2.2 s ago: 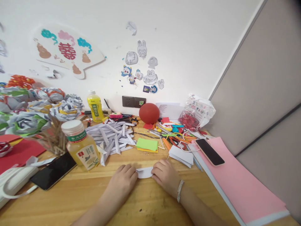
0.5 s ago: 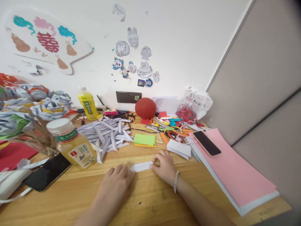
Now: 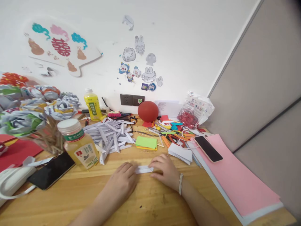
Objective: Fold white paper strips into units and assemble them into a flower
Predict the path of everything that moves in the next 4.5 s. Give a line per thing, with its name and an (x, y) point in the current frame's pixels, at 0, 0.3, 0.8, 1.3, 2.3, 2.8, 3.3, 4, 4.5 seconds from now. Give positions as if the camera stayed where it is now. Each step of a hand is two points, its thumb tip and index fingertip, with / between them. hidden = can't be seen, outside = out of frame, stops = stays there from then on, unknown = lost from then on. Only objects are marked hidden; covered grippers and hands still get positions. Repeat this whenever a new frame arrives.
folded white paper strip: (144, 169) (143, 169) (145, 167) (148, 167) (143, 171) (123, 148) hidden hidden hidden
left hand: (135, 176)/(137, 177) (139, 172)/(138, 175) (138, 164)/(136, 165) (147, 190)/(146, 168) (132, 169)/(134, 171) (119, 153)/(121, 152) (124, 158)/(127, 153) (127, 163)/(130, 160) (130, 166)/(131, 168)
right hand: (151, 173)/(149, 168) (149, 170)/(148, 172) (151, 163)/(153, 165) (157, 174)/(149, 165) (152, 172)/(152, 171) (156, 160)/(153, 159) (174, 154)/(172, 148) (182, 151)/(179, 154) (181, 147)/(178, 150)

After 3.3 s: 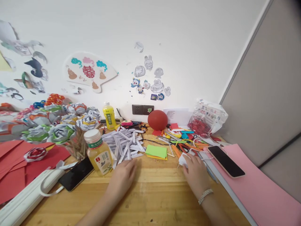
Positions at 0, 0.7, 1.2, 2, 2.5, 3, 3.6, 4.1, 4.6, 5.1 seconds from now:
white paper strip: hidden (186, 161) (186, 161) (156, 184) (155, 183) (155, 184) (158, 185) (158, 185) (159, 187) (151, 183)
left hand: (136, 166)/(138, 161) (138, 171)/(141, 169) (141, 175)/(142, 176) (156, 200)/(160, 199) (158, 211)/(161, 198) (158, 215)/(161, 197) (145, 212)/(157, 198) (141, 194)/(149, 190) (154, 188)/(160, 183) (153, 196)/(155, 196)
right hand: (186, 164)/(183, 158) (194, 162)/(192, 166) (193, 157)/(190, 161) (162, 185)/(160, 188) (163, 183)/(159, 182) (162, 184)/(159, 182) (165, 190)/(164, 177) (169, 191)/(165, 178) (158, 193)/(157, 185) (162, 187)/(157, 192)

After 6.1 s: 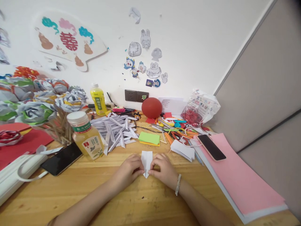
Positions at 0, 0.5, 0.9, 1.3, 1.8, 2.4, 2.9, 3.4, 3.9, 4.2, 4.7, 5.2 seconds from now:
left hand: (147, 170)/(144, 174) (146, 169)/(143, 171) (148, 168)/(143, 171) (146, 169)/(145, 168) (147, 169)/(146, 167) (148, 168)/(145, 167) (145, 168)/(145, 167) (144, 166)/(144, 168) (149, 173)/(144, 168) (149, 173)/(144, 168) (148, 174)/(144, 168) (141, 165)/(141, 163)
right hand: (148, 173)/(151, 170) (149, 169)/(152, 170) (150, 168)/(152, 170) (148, 171)/(151, 168) (150, 169)/(151, 166) (151, 169)/(151, 167) (148, 171)/(151, 169) (151, 168)/(151, 170) (152, 168)/(151, 169) (152, 167)/(151, 169) (155, 161)/(152, 158) (151, 167)/(151, 160)

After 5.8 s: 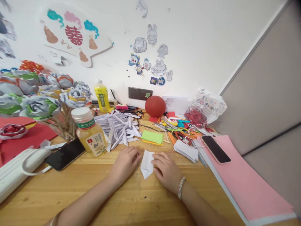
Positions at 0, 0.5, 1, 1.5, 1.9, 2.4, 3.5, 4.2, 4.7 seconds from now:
white paper strip: (147, 164) (146, 157) (149, 165) (146, 161) (149, 161) stops
left hand: (140, 155)/(139, 158) (148, 171)/(149, 162) (147, 168)/(147, 170) (145, 165)/(144, 169) (143, 164)/(147, 164) unknown
right hand: (155, 167)/(150, 165) (156, 166)/(149, 163) (157, 161)/(153, 163) (157, 167)/(150, 166) (156, 166)/(153, 166) (153, 173)/(152, 174) (149, 170)/(154, 169) (148, 171)/(154, 168) (151, 172)/(153, 166)

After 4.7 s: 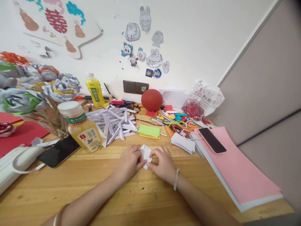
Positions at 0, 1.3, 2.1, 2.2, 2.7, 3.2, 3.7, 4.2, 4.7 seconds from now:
white paper strip: (146, 156) (146, 158) (146, 154) (145, 154) (146, 153) (147, 153) (144, 153) (143, 153) (140, 168)
left hand: (145, 160)/(140, 163) (138, 153)/(142, 149) (139, 156)/(137, 161) (139, 157)/(137, 161) (139, 154)/(138, 156) (140, 159)/(141, 159) (132, 163)/(138, 160) (132, 159)/(137, 157) (140, 165)/(143, 156)
right hand: (148, 165)/(150, 159) (150, 166)/(148, 157) (153, 158)/(153, 160) (153, 158)/(153, 159) (152, 156)/(153, 158) (150, 156)/(154, 157) (149, 155)/(153, 156) (150, 160)/(148, 158) (153, 161)/(143, 154)

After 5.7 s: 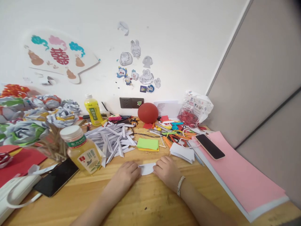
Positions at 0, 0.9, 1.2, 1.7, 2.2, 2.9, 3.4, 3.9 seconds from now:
left hand: (141, 172)/(140, 174) (140, 168)/(139, 172) (140, 169)/(139, 171) (137, 179)/(141, 176) (137, 178)/(141, 172) (142, 177)/(146, 175) (142, 173)/(141, 178) (141, 172)/(140, 175)

